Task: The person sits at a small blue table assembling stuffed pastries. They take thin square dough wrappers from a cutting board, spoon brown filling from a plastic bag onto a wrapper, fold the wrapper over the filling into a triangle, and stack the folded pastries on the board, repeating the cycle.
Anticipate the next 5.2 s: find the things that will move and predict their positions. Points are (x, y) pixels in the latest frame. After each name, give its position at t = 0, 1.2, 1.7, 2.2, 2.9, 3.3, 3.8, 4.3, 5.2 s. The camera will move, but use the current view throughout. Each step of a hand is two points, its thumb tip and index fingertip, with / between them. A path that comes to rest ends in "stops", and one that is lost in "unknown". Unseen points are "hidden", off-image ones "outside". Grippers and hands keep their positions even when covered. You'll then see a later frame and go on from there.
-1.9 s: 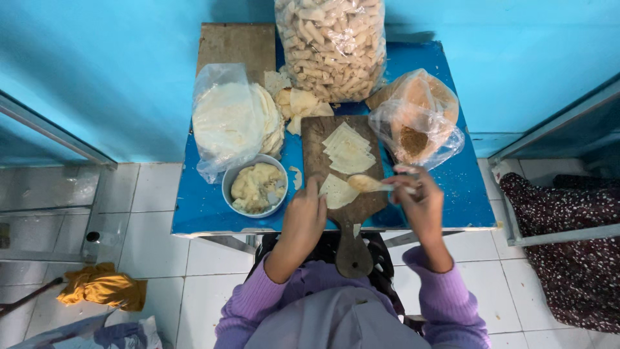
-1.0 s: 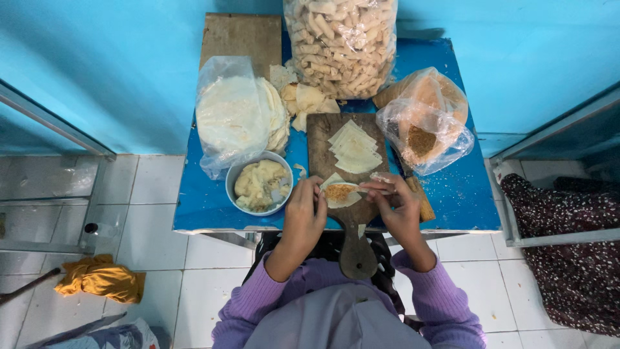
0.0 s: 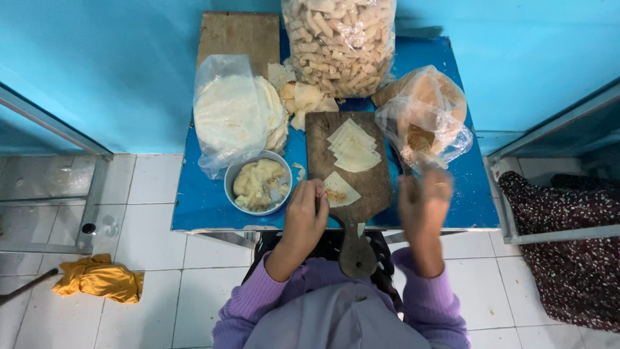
thin dough wrapper: (339, 191) (338, 184) (336, 186) (337, 184) (335, 181) (335, 180) (334, 177) (342, 176) hidden
left hand: (324, 195)/(320, 189) (332, 199)/(334, 188) (330, 209)/(333, 196) (331, 196)/(333, 190) (329, 194)/(330, 189) (328, 187)/(330, 183) (325, 186)/(328, 175) (340, 181)/(330, 153) (341, 171)/(334, 152)
right hand: (401, 181)/(416, 161) (343, 202)/(349, 174) (349, 205)/(343, 182) (344, 198)/(344, 176) (343, 193)/(341, 171) (344, 187)/(341, 170) (343, 180)/(338, 164) (350, 178)/(351, 149) outside

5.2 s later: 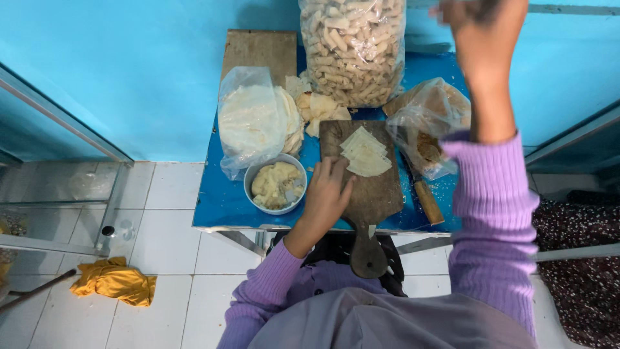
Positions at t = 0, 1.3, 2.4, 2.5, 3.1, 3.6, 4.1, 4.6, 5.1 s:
small plastic spoon: (441, 161) (445, 157) (361, 200) (361, 200) (436, 157) (431, 164) stops
thin dough wrapper: hidden (360, 180) (346, 201) (346, 201) (348, 201) (349, 201) (348, 196) stops
left hand: (352, 179)/(346, 161) (343, 172)/(342, 162) (331, 201)/(325, 182) (331, 201)/(325, 182) (335, 202)/(330, 184) (334, 206)/(340, 198) (341, 209)/(345, 204) stops
right hand: (447, 16)/outside (460, 159)/(462, 149) (377, 208)/(377, 201) (377, 209)/(377, 203) (438, 172)/(450, 149) (367, 209)/(375, 185) (359, 207)/(370, 178) (350, 218)/(354, 187) (351, 210)/(353, 183)

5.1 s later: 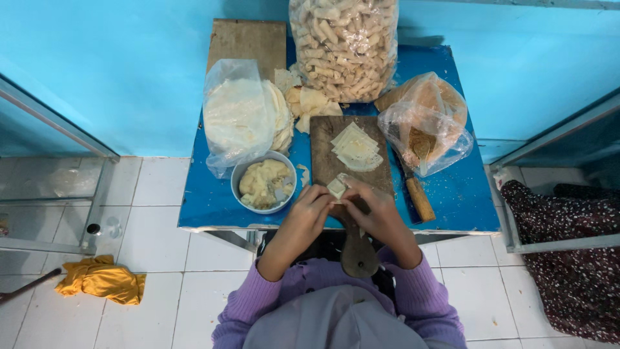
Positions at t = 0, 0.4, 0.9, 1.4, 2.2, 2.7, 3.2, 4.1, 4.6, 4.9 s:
small plastic spoon: (425, 161) (425, 161) (425, 161) (425, 161) (425, 161) (425, 161) (425, 161) (421, 157) (432, 149) (433, 153)
thin dough wrapper: (337, 190) (336, 190) (335, 187) (336, 184) (340, 174) (374, 177) hidden hidden hidden hidden
thin dough wrapper: hidden hidden hidden hidden hidden hidden hidden (355, 148) (355, 150) (347, 172)
left hand: (331, 208)/(333, 200) (329, 199)/(332, 194) (330, 199)/(332, 194) (329, 191)/(331, 188) (331, 179)/(330, 159) (346, 183)/(340, 158) (349, 180)/(345, 159) (353, 155)/(343, 135) (341, 159)/(342, 132) (331, 175)/(329, 149)
right hand: (344, 206)/(345, 179) (342, 198)/(345, 181) (344, 199)/(340, 173) (342, 195)/(337, 173) (347, 179)/(352, 151) (379, 180)/(376, 137) outside (412, 169)/(426, 154) (443, 159)/(445, 145) (449, 158)/(451, 147)

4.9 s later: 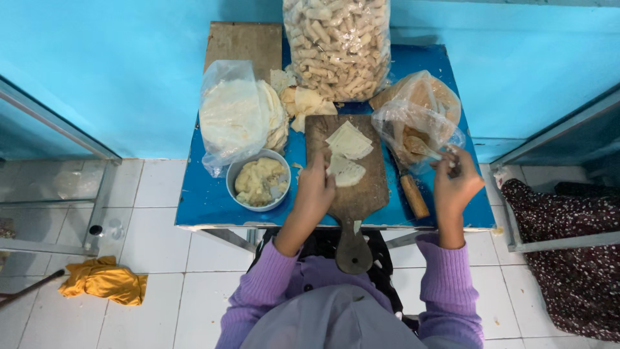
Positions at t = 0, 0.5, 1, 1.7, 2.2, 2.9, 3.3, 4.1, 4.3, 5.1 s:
small plastic spoon: (429, 151) (404, 174) (352, 191) (374, 180) (417, 157) stops
thin dough wrapper: (345, 172) (334, 192) (339, 193) (338, 193) (340, 193) (340, 192) (341, 192) (336, 183) (336, 188) (335, 189)
left hand: (329, 175)/(326, 148) (320, 197)/(308, 164) (323, 194)/(307, 166) (321, 197)/(307, 169) (324, 202)/(330, 190) (328, 208)/(334, 195) (328, 209)/(335, 195) (329, 207)/(333, 193) (328, 209)/(334, 197) (331, 215)/(332, 199)
right hand: (446, 156)/(448, 146) (436, 181)/(437, 169) (379, 198)/(381, 186) (399, 192)/(405, 184) (385, 191)/(396, 169) (357, 197)/(371, 170) (358, 196)/(365, 167) (338, 205)/(339, 176) (341, 210)/(348, 179) (344, 215)/(341, 190)

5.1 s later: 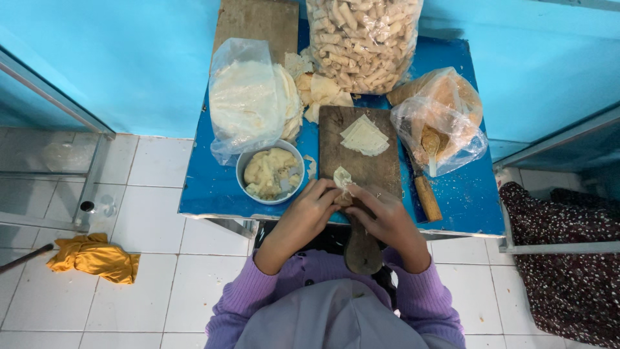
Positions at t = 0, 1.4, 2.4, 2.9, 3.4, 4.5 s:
thin dough wrapper: (343, 183) (343, 177) (340, 179) (340, 170) (354, 170) hidden
left hand: (337, 209)/(339, 193) (338, 195)/(340, 188) (337, 186)/(336, 181) (331, 174)/(333, 152) (351, 177)/(336, 142) (357, 150)/(353, 134)
right hand: (350, 211)/(350, 184) (350, 197)/(350, 172) (349, 186)/(343, 163) (351, 182)/(344, 160) (366, 170)/(368, 141) (468, 26)/outside

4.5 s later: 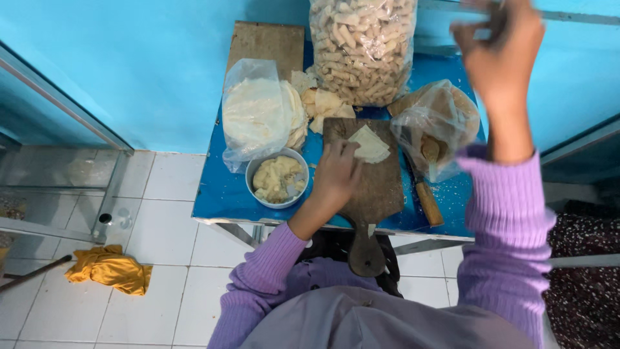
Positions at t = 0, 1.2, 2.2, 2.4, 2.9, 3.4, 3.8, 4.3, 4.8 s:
small plastic spoon: (432, 161) (444, 160) (363, 193) (365, 195) (440, 161) (443, 165) stops
thin dough wrapper: hidden (358, 174) (348, 195) (347, 198) (349, 195) (350, 196) (347, 186) stops
left hand: (361, 162)/(357, 147) (345, 172)/(342, 161) (330, 194)/(326, 173) (331, 194)/(326, 174) (337, 196)/(334, 180) (341, 201)/(343, 191) (343, 204)/(346, 196) stops
right hand: (459, 45)/outside (455, 163)/(460, 154) (387, 201)/(392, 193) (388, 205)/(389, 202) (446, 178)/(459, 160) (367, 198)/(374, 171) (356, 199)/(363, 174) (356, 209)/(359, 178) (355, 201)/(362, 167)

